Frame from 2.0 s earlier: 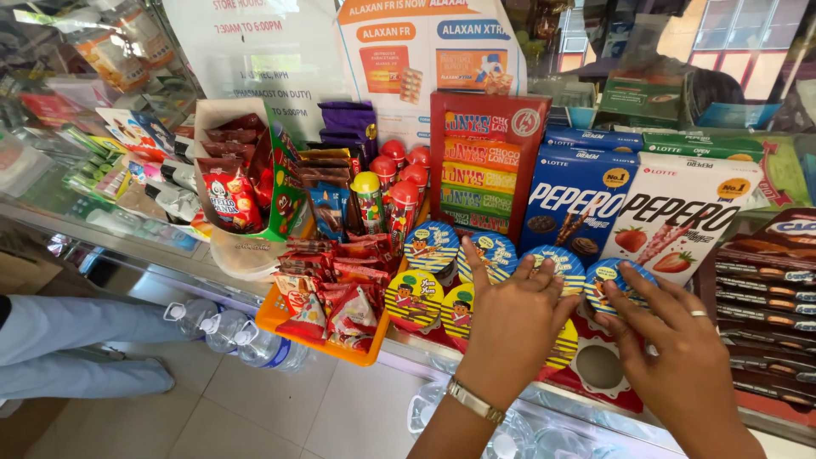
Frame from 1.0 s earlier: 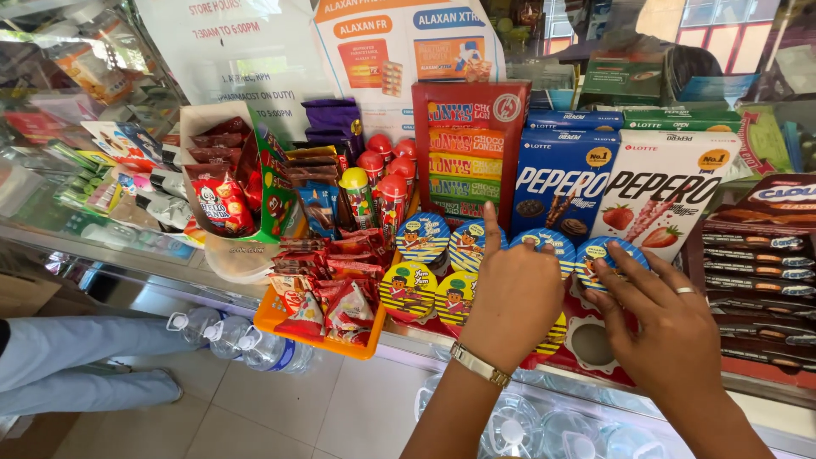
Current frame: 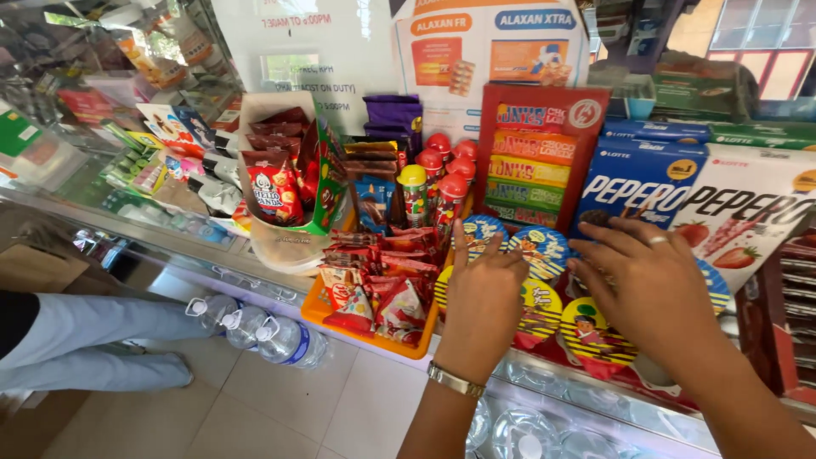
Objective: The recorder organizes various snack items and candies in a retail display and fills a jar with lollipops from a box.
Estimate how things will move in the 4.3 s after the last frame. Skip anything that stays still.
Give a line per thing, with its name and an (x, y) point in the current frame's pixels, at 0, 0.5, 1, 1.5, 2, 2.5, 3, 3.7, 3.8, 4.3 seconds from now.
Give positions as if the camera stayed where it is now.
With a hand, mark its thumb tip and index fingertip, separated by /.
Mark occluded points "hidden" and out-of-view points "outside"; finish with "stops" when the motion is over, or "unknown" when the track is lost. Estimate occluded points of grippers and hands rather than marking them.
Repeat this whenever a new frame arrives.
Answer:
left hand: (513, 281)/(524, 266) (518, 284)/(530, 269) (520, 285)/(529, 272) (466, 264)/(473, 254) (462, 266)/(473, 255) (464, 266)/(474, 252) (467, 266)/(471, 246) (626, 199)/(645, 130) (620, 193)/(642, 137) (624, 203)/(687, 127)
right hand: (581, 268)/(583, 243) (563, 252)/(547, 227) (550, 249)/(530, 225) (479, 236)/(467, 209) (489, 235)/(484, 228) (484, 241)/(481, 226) (491, 238)/(491, 223) (707, 229)/(718, 130) (724, 225)/(717, 136) (742, 220)/(739, 135)

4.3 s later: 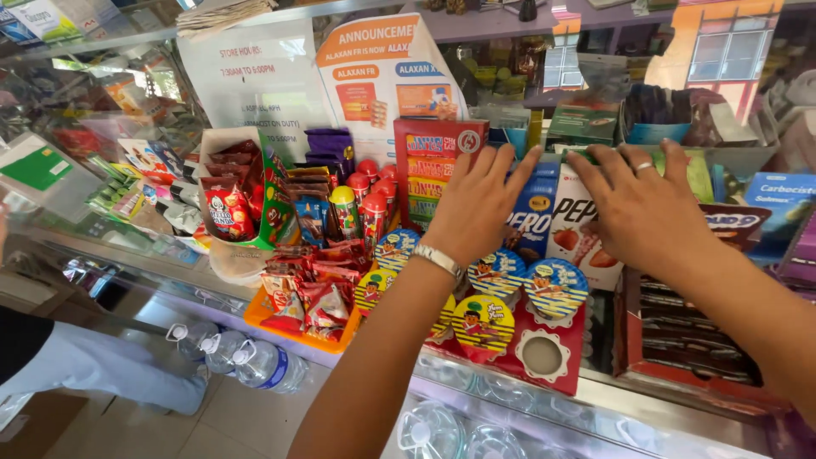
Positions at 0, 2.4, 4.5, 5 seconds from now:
left hand: (503, 210)/(532, 147) (323, 334)/(256, 328) (290, 338)/(267, 306) (268, 335)/(249, 306)

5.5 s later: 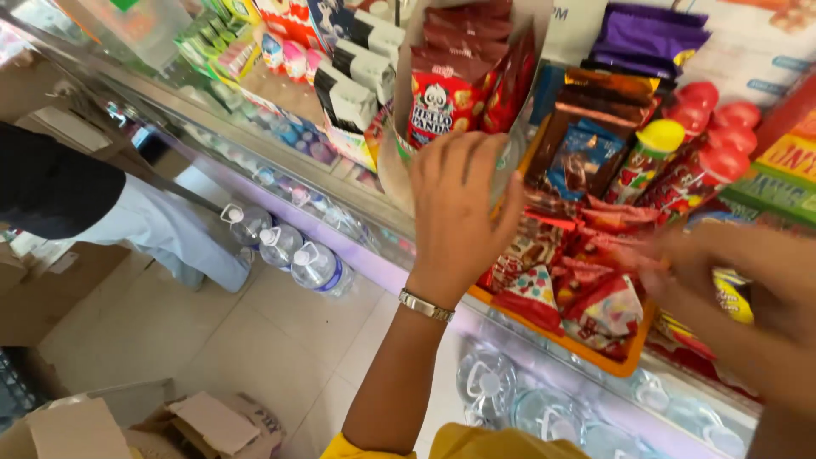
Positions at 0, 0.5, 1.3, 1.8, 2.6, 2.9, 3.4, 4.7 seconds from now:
left hand: (514, 177)/(501, 135) (574, 156)/(594, 90) (568, 147)/(565, 64) (584, 166)/(610, 86) (598, 160)/(610, 120) (542, 138)/(497, 75) (472, 84)/(453, 22) (448, 56)/(444, 72)
right hand: (698, 269)/(696, 211) (583, 211)/(586, 161) (598, 193)/(605, 122) (625, 199)/(668, 122) (624, 215)/(634, 143) (577, 183)/(598, 93) (514, 127)/(486, 81) (486, 133)/(482, 104)

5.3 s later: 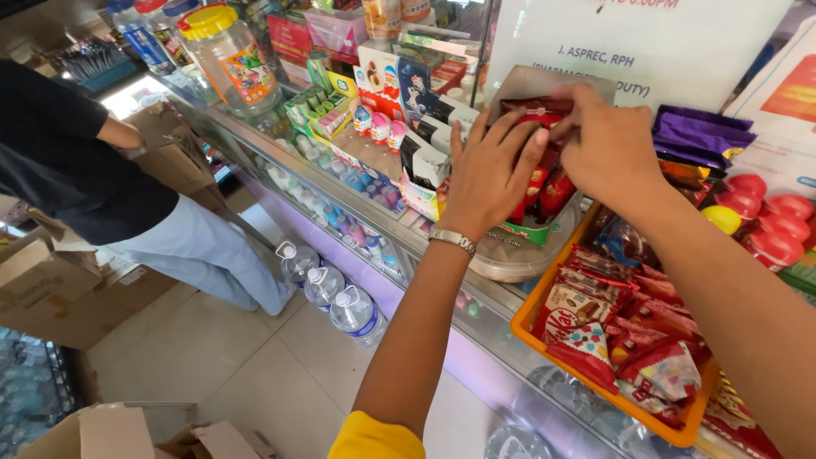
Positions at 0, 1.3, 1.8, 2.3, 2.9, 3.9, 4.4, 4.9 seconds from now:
red Hello Panda biscuit packet: (533, 179) (533, 179) (533, 179) (510, 156) (515, 151) (663, 402) (567, 183) (503, 190)
right hand: (566, 134)/(557, 98) (550, 119)/(548, 94) (497, 149)/(502, 129) (512, 157)/(526, 120) (538, 132)/(550, 121) (625, 276)/(610, 266) (607, 146)/(612, 138) (509, 180)/(521, 165)

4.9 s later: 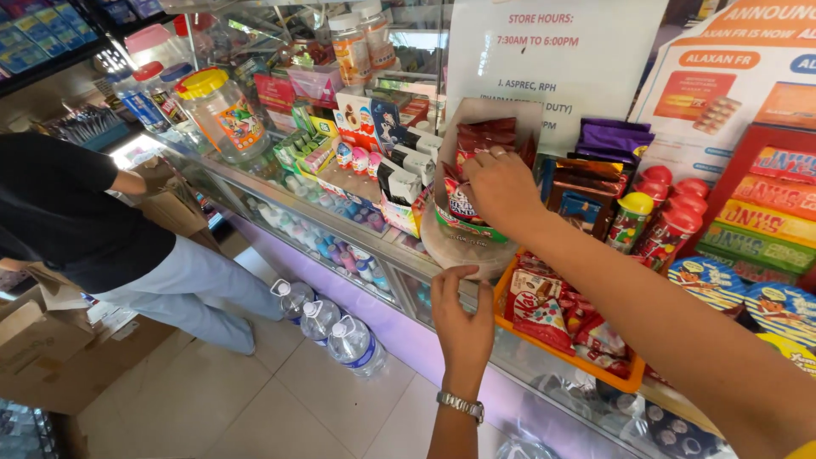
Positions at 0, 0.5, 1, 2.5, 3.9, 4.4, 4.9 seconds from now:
left hand: (483, 284)/(473, 270) (575, 326)/(549, 283) outside outside unknown
right hand: (465, 189)/(473, 176) (552, 289)/(554, 248) outside unknown

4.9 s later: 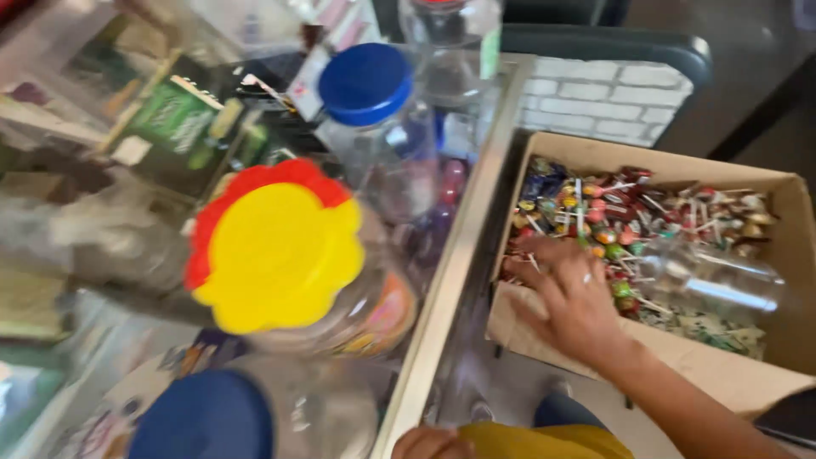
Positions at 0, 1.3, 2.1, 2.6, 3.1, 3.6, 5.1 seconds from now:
clear plastic jar without lid: (708, 280) (742, 253) (678, 230) (673, 233) (674, 237) (688, 190) (717, 272)
small bunch of lollipops: hidden hidden (688, 219) (804, 203) (703, 219) (668, 191) (706, 279)
left hand: (487, 432)/(475, 429) (716, 251)/(698, 175) (627, 199)/(639, 223) (627, 267)/(650, 214) (632, 262)/(667, 220) (685, 244)/(640, 165) (696, 320)/(685, 242)
right hand: (514, 304)/(520, 264) (763, 260)/(797, 252) (663, 243)/(672, 227) (814, 191)/(805, 190) (713, 243)/(695, 232) (704, 215)/(713, 194) (751, 214)/(753, 206)

